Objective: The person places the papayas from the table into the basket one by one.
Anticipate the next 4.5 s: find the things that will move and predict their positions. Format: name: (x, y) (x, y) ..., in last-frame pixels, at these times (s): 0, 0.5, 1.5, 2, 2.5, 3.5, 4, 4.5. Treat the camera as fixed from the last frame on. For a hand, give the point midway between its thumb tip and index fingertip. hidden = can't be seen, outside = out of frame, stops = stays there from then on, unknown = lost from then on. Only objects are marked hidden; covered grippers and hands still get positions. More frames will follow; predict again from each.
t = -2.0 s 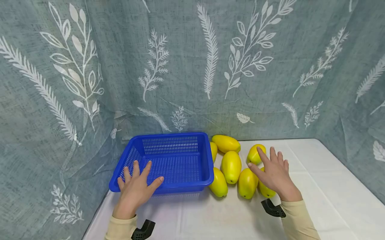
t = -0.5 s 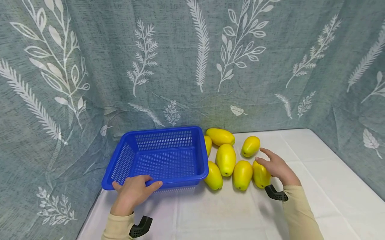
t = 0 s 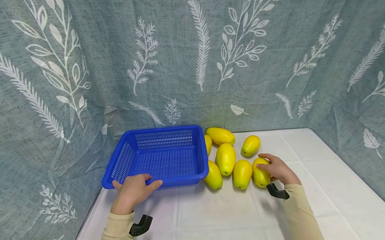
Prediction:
yellow papaya: (261, 173) (259, 152) (158, 169) (149, 173) stops
right hand: (248, 159) (249, 138) (163, 157) (209, 140) (264, 140) (247, 150) (234, 159) (239, 157)

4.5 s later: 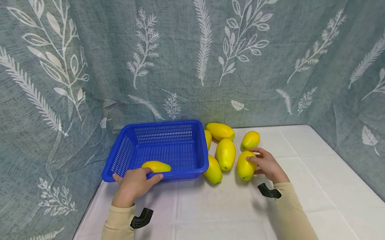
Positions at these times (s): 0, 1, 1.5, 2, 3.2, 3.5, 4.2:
yellow papaya: (246, 165) (170, 161) (164, 164) stops
right hand: (238, 153) (162, 152) (161, 153) (212, 133) (231, 140) (220, 146) (221, 146)

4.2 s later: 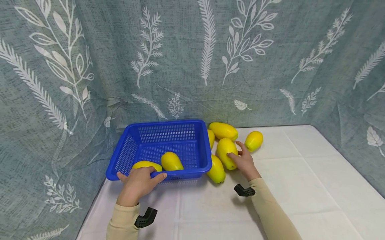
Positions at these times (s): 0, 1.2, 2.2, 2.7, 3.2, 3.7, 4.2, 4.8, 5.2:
yellow papaya: (227, 153) (221, 153) (180, 151) (174, 159) stops
right hand: (224, 146) (213, 142) (174, 138) (172, 149) (188, 131) (227, 139) (218, 147) (206, 157) (200, 159)

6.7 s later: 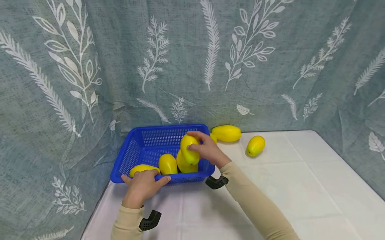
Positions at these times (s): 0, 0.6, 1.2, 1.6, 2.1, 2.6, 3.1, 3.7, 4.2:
yellow papaya: (191, 149) (180, 161) (180, 162) stops
yellow papaya: (256, 146) (256, 146) (256, 146) (256, 146) (256, 146) (256, 146) (256, 145) (255, 146) (248, 139)
right hand: (180, 139) (168, 154) (174, 149) (214, 132) (255, 138) (256, 145) (253, 137) (249, 138) (243, 131)

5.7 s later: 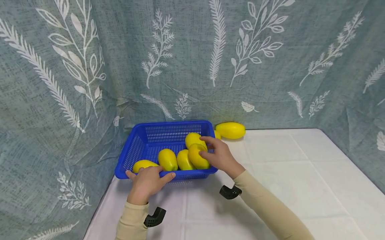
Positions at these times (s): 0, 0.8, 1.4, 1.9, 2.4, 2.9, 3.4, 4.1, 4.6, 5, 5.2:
yellow papaya: (218, 135) (218, 135) (218, 135) (218, 135) (218, 135) (216, 139) (220, 143) (197, 135) (179, 154) (178, 156) (176, 162)
right hand: (193, 144) (240, 136) (234, 141) (216, 137) (205, 134) (204, 136) (210, 137) (188, 132) (167, 154) (171, 152) (186, 143)

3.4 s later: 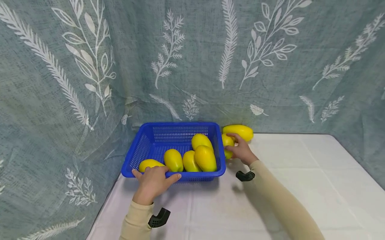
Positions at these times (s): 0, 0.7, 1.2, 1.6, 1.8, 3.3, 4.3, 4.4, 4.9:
yellow papaya: (227, 145) (205, 137) (185, 156) (184, 157) (182, 163) stops
right hand: (217, 139) (196, 133) (174, 154) (178, 153) (193, 145) (248, 144) (233, 128) (234, 127) (236, 125)

